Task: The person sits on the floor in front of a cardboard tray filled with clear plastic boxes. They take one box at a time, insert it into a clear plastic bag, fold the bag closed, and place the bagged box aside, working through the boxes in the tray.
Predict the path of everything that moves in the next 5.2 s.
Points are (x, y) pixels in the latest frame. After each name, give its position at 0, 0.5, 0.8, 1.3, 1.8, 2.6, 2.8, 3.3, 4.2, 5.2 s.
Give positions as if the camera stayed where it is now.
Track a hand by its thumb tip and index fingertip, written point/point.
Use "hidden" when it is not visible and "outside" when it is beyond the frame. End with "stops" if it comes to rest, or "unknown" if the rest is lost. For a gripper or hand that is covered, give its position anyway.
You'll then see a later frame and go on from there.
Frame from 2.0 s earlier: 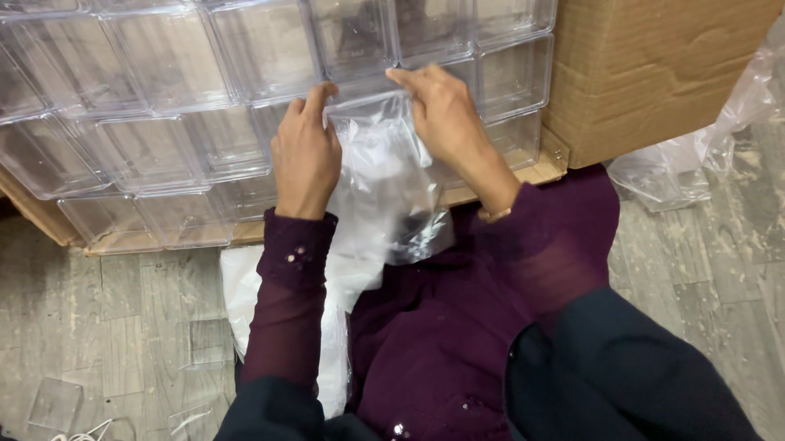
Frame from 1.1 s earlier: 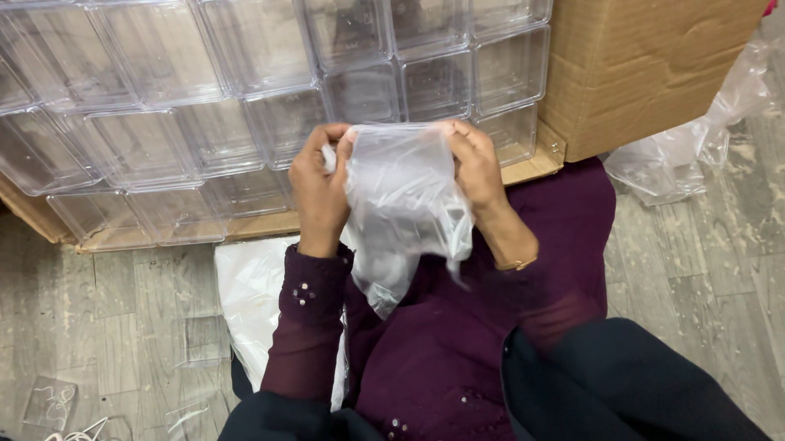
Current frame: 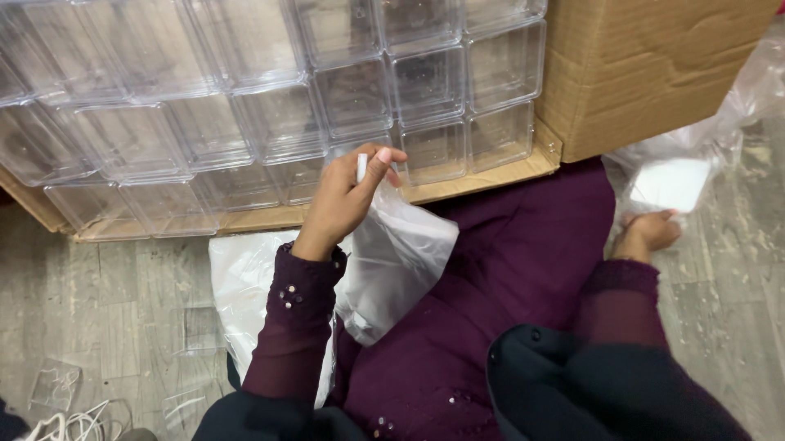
bunch of clear plastic bags: (392, 251) (390, 258) (384, 268) (364, 274) (314, 283) (319, 280) (330, 274) (316, 291) (303, 297) (325, 286)
clear plastic box: (669, 186) (652, 160) (640, 143) (618, 109) (618, 109) hidden hidden hidden hidden hidden
clear plastic bag: (669, 181) (624, 180) stops
clear plastic box: (362, 147) (362, 147) (362, 147) (362, 147) (362, 147) (362, 147) (362, 147) (362, 147) (362, 147) (391, 227)
clear plastic bag: hidden hidden hidden hidden hidden hidden hidden (329, 254) (311, 272) (362, 259)
brown cardboard flap: (656, 71) (656, 71) (656, 71) (592, 68) (536, 82) (566, 119) stops
left hand: (387, 151)/(402, 160) (373, 154)/(394, 172) (359, 172)/(388, 182) (349, 180)/(381, 189) (290, 205)/(334, 210) (285, 200)/(323, 201) (279, 192)/(320, 210) (280, 183)/(310, 201) (293, 215)/(311, 225) (321, 215)/(328, 214)
right hand: (696, 199)/(677, 208) (744, 123)/(756, 120) (520, 168)/(541, 140) (532, 152)/(590, 117) (506, 159)/(512, 146) (337, 272)/(343, 226) (353, 228)/(358, 217) (373, 204)/(373, 200) (353, 204)/(344, 210) (410, 206)/(401, 202)

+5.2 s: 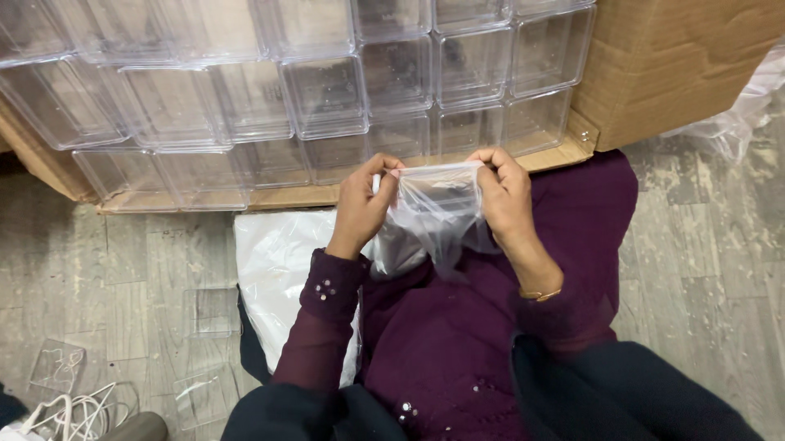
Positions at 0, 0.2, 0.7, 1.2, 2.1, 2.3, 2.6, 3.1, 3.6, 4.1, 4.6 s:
bunch of clear plastic bags: (392, 245) (391, 250) (445, 196) (447, 195) (437, 198) (435, 202) (418, 212) (424, 227) (429, 215) (433, 214) (423, 236)
clear plastic box: (438, 198) (435, 213) (564, 214) (698, 148) (687, 154) stops
clear plastic bag: (439, 214) (455, 229) (576, 202) (710, 145) (688, 168) stops
clear plastic box: (470, 130) (470, 130) (470, 130) (470, 130) (470, 130) (470, 130) (470, 130) (467, 119) (463, 126) (466, 156) (474, 222)
clear plastic bag: hidden hidden hidden hidden hidden hidden (457, 202) (481, 187) (461, 210) (473, 201) (468, 230)
left hand: (394, 171)/(398, 171) (395, 183)/(393, 182) (447, 131)/(458, 120) (426, 127)/(445, 112) (433, 145)/(416, 149) (434, 139)/(427, 145) (406, 132)/(403, 152) (432, 130)/(442, 104) (423, 138)/(414, 110) (423, 148)/(427, 132) (429, 177)/(440, 172)
right hand: (478, 168)/(469, 164) (467, 175)/(464, 170) (617, 169)/(589, 139) (752, 145)/(751, 124) (461, 156)/(454, 150) (460, 147)/(453, 137) (531, 135)/(519, 158) (512, 128)/(503, 97) (514, 142)/(505, 99) (521, 153)/(509, 118) (517, 171)/(509, 168)

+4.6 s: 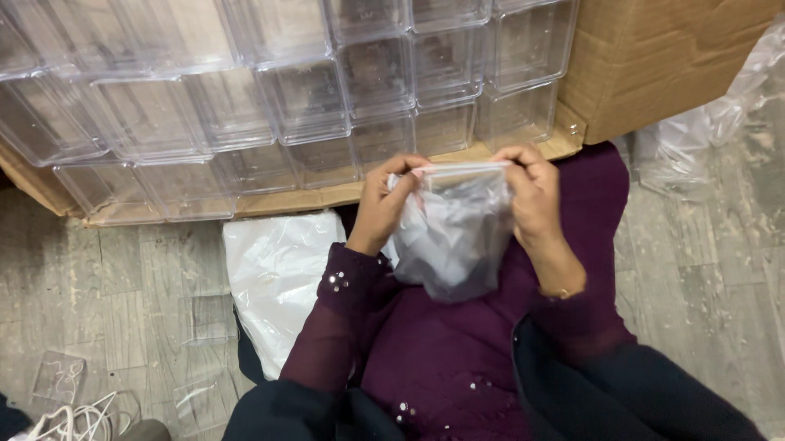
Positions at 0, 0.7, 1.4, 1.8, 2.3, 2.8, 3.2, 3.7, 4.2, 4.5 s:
bunch of clear plastic bags: (411, 239) (426, 228) (440, 227) (430, 243) (383, 248) (374, 245) (370, 243) (386, 250) (355, 250) (359, 268)
clear plastic box: (464, 220) (476, 253) (692, 133) (673, 137) stops
clear plastic bag: (456, 230) (475, 229) (696, 133) (672, 152) stops
clear plastic box: (448, 66) (448, 66) (474, 122) (450, 139) (420, 168) (410, 176) (413, 175) (416, 174) (402, 154) (387, 156)
left hand: (414, 179)/(426, 174) (468, 139)/(452, 133) (459, 165)/(460, 143) (448, 181)/(442, 156) (401, 210)/(380, 159) (404, 223)/(387, 135) (413, 225)/(403, 131) (423, 216)/(409, 128) (356, 192)/(335, 139) (333, 171)/(341, 174)
right hand: (503, 168)/(495, 166) (528, 188)/(502, 181) (764, 115)/(730, 122) (473, 187)/(493, 132) (455, 165)/(447, 151) (432, 220)/(435, 141) (432, 223)/(429, 131) (426, 226)/(430, 134) (381, 196)/(437, 114) (398, 169)/(423, 122)

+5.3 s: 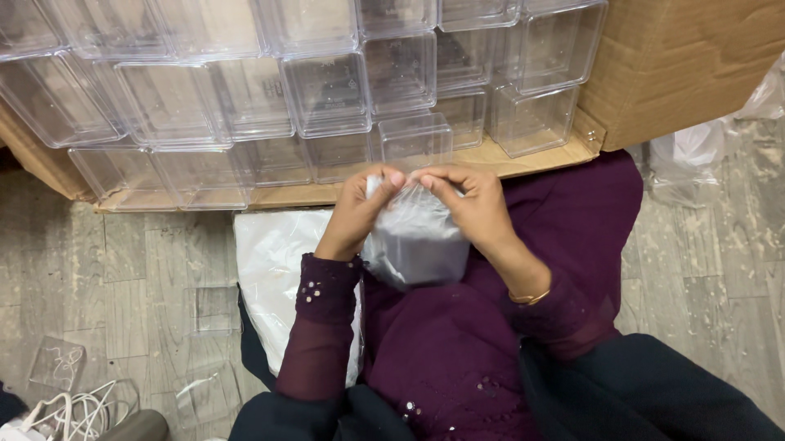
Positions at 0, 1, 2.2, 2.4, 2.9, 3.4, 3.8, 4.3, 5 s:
bunch of clear plastic bags: (411, 233) (392, 249) (379, 217) (375, 229) (277, 334) (309, 265) (314, 263) (304, 259) (338, 239)
clear plastic box: (415, 145) (430, 167) (672, 154) (653, 156) stops
clear plastic bag: (420, 233) (423, 210) (673, 154) (652, 167) stops
clear plastic box: hidden hidden (388, 147) (388, 147) (388, 147) (388, 147) (388, 147) (388, 147) (373, 151)
clear plastic bag: hidden hidden hidden hidden hidden hidden hidden (330, 211) (364, 208)
clear plastic box: (329, 94) (329, 94) (326, 95) (343, 108) (327, 93) stops
left hand: (398, 177)/(404, 183) (385, 159)/(390, 146) (303, 127)/(321, 139) (323, 144)/(326, 164) (259, 224)/(259, 225) (301, 191)/(300, 170) (310, 202)/(305, 204) (307, 187)/(300, 197) (337, 169)/(341, 167)
right hand: (430, 180)/(421, 174) (475, 143)/(463, 129) (694, 151)/(692, 149) (726, 125)/(752, 122) (449, 119)/(451, 88) (321, 218)/(322, 203) (329, 203)/(328, 201) (413, 154)/(404, 177) (418, 157)/(414, 155)

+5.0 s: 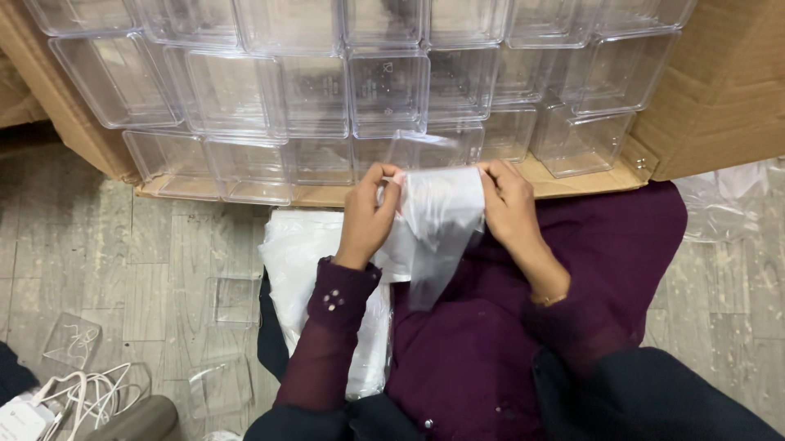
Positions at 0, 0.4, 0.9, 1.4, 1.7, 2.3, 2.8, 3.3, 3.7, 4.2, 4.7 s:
bunch of clear plastic bags: (392, 251) (400, 268) (302, 254) (305, 242) (308, 266) (360, 273) (402, 255) (382, 251) (386, 252) (407, 255) (413, 242)
clear plastic box: (429, 162) (436, 226) (444, 293) (755, 187) (746, 193) (729, 205) stops
clear plastic bag: (439, 227) (438, 260) (437, 273) (760, 188) (747, 219) stops
clear plastic box: (389, 96) (389, 96) (389, 96) (398, 101) (417, 139) (386, 188) (450, 194) (446, 185) (440, 190) (443, 186) (463, 162)
left hand: (399, 179)/(402, 177) (395, 195)/(392, 197) (397, 162)/(387, 147) (394, 150)/(389, 137) (415, 194)/(394, 172) (393, 234)/(348, 194) (445, 236)/(427, 139) (434, 234)/(436, 142) (437, 238)/(443, 146) (447, 224)/(438, 134) (384, 164)/(381, 145)
right hand: (480, 173)/(475, 171) (473, 193)/(472, 187) (445, 222)/(434, 238) outside/(766, 186) outside (436, 168)/(432, 143) (481, 201)/(481, 178) (471, 237)/(481, 143) (455, 244)/(453, 149) (449, 239)/(467, 140) (459, 195)/(465, 160)

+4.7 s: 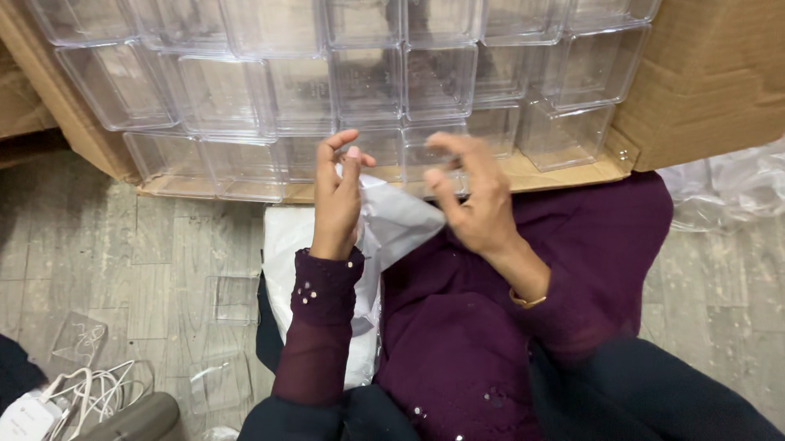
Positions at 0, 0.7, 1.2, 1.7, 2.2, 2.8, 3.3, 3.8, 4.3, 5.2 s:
bunch of clear plastic bags: (390, 227) (412, 217) (430, 224) (402, 243) (415, 261) (429, 260) (495, 236) (500, 234) (509, 249) (503, 261)
clear plastic box: (435, 157) (435, 157) (435, 157) (435, 157) (445, 148) (494, 271) outside outside stops
clear plastic bag: hidden hidden (446, 212) (445, 250) (451, 228) (495, 259) outside outside stops
clear plastic bag: hidden hidden hidden hidden hidden hidden hidden hidden (530, 233) (542, 249)
left hand: (359, 151)/(357, 134) (416, 178)/(410, 172) (428, 184)/(420, 175) (397, 170)/(394, 179) (410, 164)/(409, 138) (477, 152)/(466, 146) (522, 168)/(515, 169) (524, 148)/(525, 170) (532, 187)/(528, 176) (539, 175)/(547, 159)
right hand: (427, 176)/(432, 143) (445, 184)/(442, 176) (466, 181)/(463, 170) (538, 154)/(510, 173) (501, 163)/(483, 138) (527, 183)/(493, 199) outside (537, 219)/(538, 187) (552, 198)/(548, 182) (598, 188)/(588, 171)

